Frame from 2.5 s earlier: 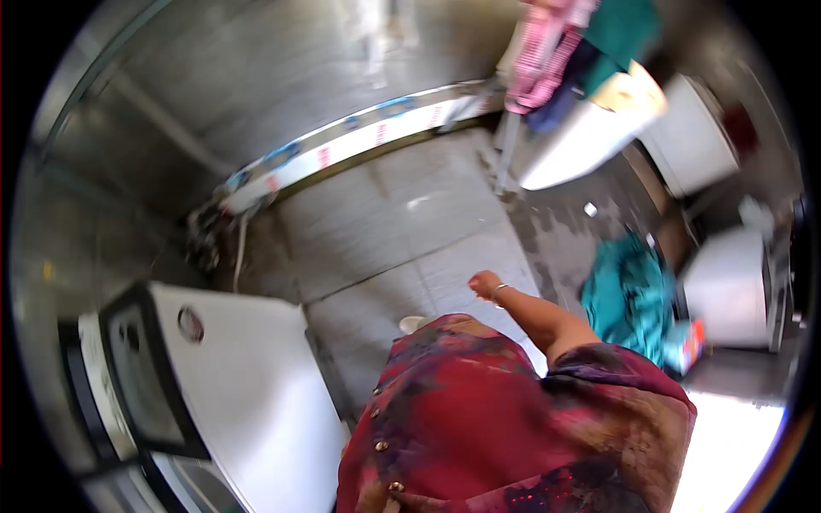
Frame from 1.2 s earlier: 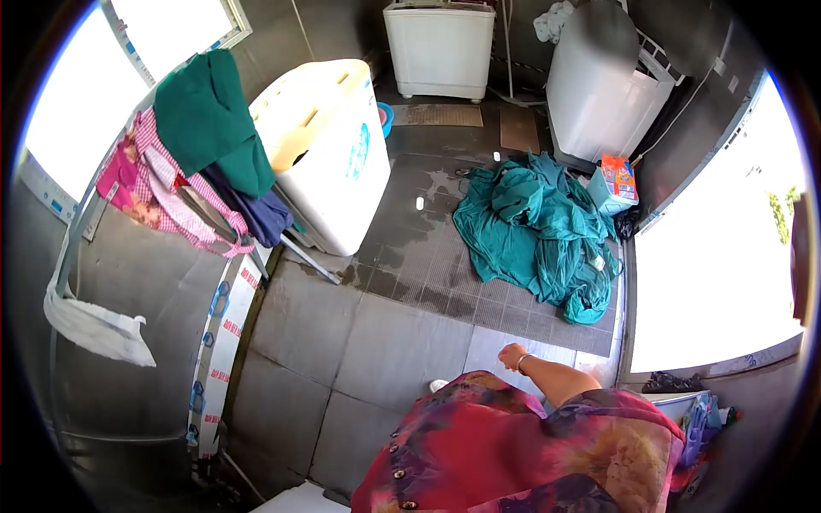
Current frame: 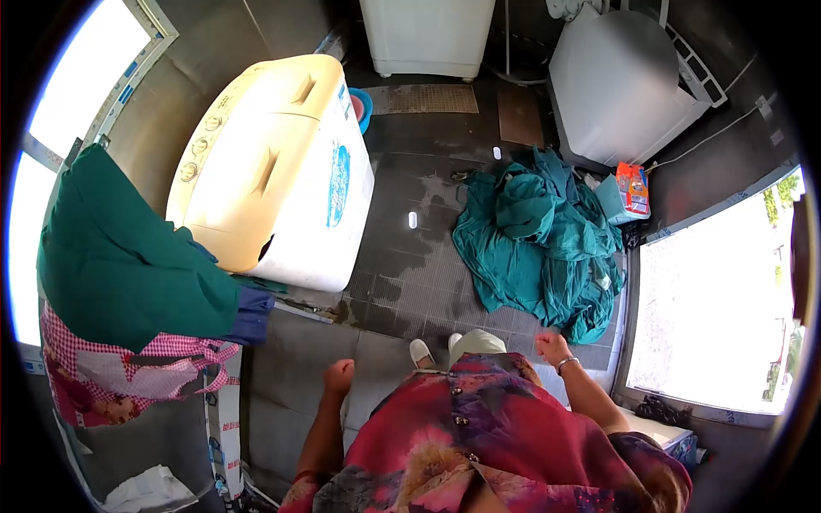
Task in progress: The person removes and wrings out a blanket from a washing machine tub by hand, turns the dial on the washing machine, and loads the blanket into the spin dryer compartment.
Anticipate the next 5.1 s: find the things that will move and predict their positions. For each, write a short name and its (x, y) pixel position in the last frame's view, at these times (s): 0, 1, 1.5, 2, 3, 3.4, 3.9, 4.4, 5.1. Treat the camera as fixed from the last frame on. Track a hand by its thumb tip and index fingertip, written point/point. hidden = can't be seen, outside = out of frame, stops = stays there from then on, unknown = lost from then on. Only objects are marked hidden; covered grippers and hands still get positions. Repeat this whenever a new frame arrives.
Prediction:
left hand: (351, 365)/(351, 363) (397, 170)/(396, 173) (400, 112)/(398, 117) (404, 83)/(401, 89) outside outside outside outside outside
right hand: (538, 342)/(535, 341) (549, 222)/(547, 225) (543, 163)/(544, 165) (539, 146)/(539, 146) (523, 54)/(521, 56) (512, 34)/(511, 38) (547, 18)/(547, 20) (614, 15)/(615, 14) (618, 24)/(620, 22)

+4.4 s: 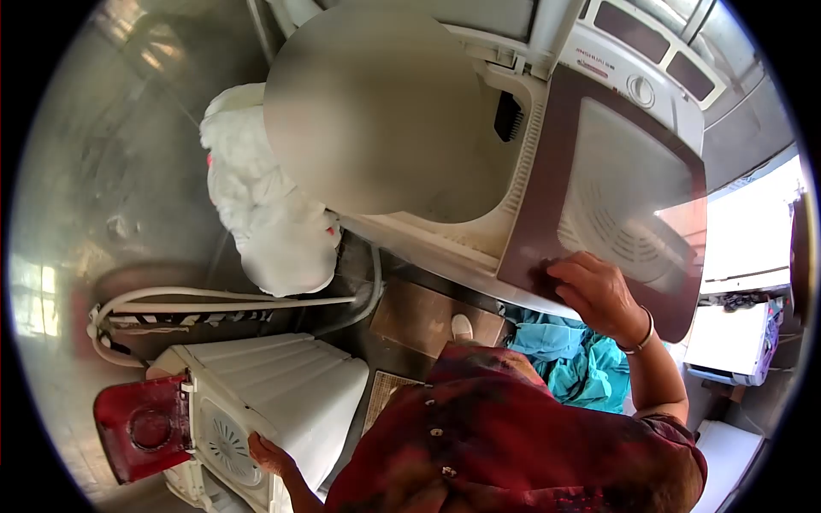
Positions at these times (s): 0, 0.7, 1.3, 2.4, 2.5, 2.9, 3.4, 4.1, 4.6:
translucent slotted inner spin dryer lid: (228, 444) (228, 444) (228, 444) (228, 444) (228, 444) (228, 444) (228, 444) (229, 445) (175, 429)
left hand: (262, 438)/(254, 432) (247, 429)/(249, 436) (246, 434)/(250, 433) (245, 438)/(250, 437) (245, 438)/(250, 438) (247, 438)/(250, 439) (249, 432)/(249, 430) (258, 475)/(246, 468) (150, 456)/(145, 449)
right hand: (560, 294)/(555, 277) (574, 285)/(570, 267) (573, 278)/(570, 268) (567, 263)/(561, 253) (567, 264)/(562, 253) (565, 264)/(564, 256) (553, 250)/(555, 250) (325, 431)/(318, 431) (333, 422)/(328, 422)

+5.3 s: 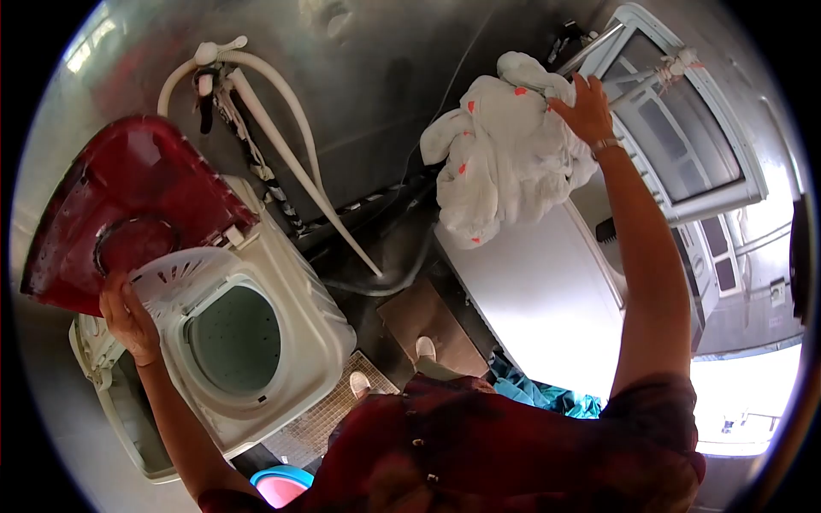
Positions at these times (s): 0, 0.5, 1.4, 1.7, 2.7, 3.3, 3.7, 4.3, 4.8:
white blanket with red leaf print: (507, 147) (507, 147) (380, 318) (337, 293) (308, 321) (298, 322) (286, 331) (350, 332) (305, 309)
translucent slotted inner spin dryer lid: (177, 276) (173, 282) (177, 269) (173, 280) (179, 307) stops
left hand: (123, 287)/(119, 272) (119, 281)/(119, 268) (125, 265)/(125, 252) (109, 298)/(113, 275) (290, 411)/(285, 399) (251, 362)/(248, 355) (252, 361)/(250, 353) (205, 325)/(201, 327) (287, 418)/(277, 404)
right hand: (554, 101)/(576, 75) (560, 84)/(567, 83) (349, 74)/(375, 3) (246, 341)/(248, 332) (440, 351)/(444, 345) (368, 365)/(357, 367) (359, 324)/(346, 327) (381, 295)/(360, 294) (232, 308)/(237, 287)

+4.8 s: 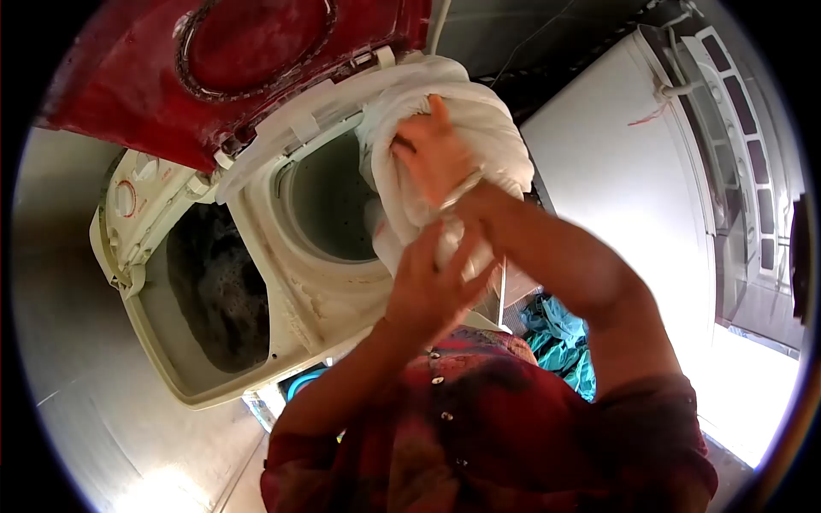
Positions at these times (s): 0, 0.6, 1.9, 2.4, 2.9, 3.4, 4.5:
white blanket with red leaf print: (449, 160) (421, 176) (472, 146) (464, 168) (405, 157) (505, 145) (490, 171)
left hand: (471, 276)/(475, 251) (366, 198)/(360, 186) (537, 169)/(539, 158) (380, 210)/(378, 186) (484, 208)/(480, 159) (500, 193)/(478, 150) (422, 185)/(412, 170)
right hand: (406, 123)/(409, 103) (489, 179)/(474, 189) (589, 174)/(572, 172) (628, 140)/(604, 135) (494, 175)/(477, 171) (542, 208)/(524, 221) (563, 177)/(542, 174)

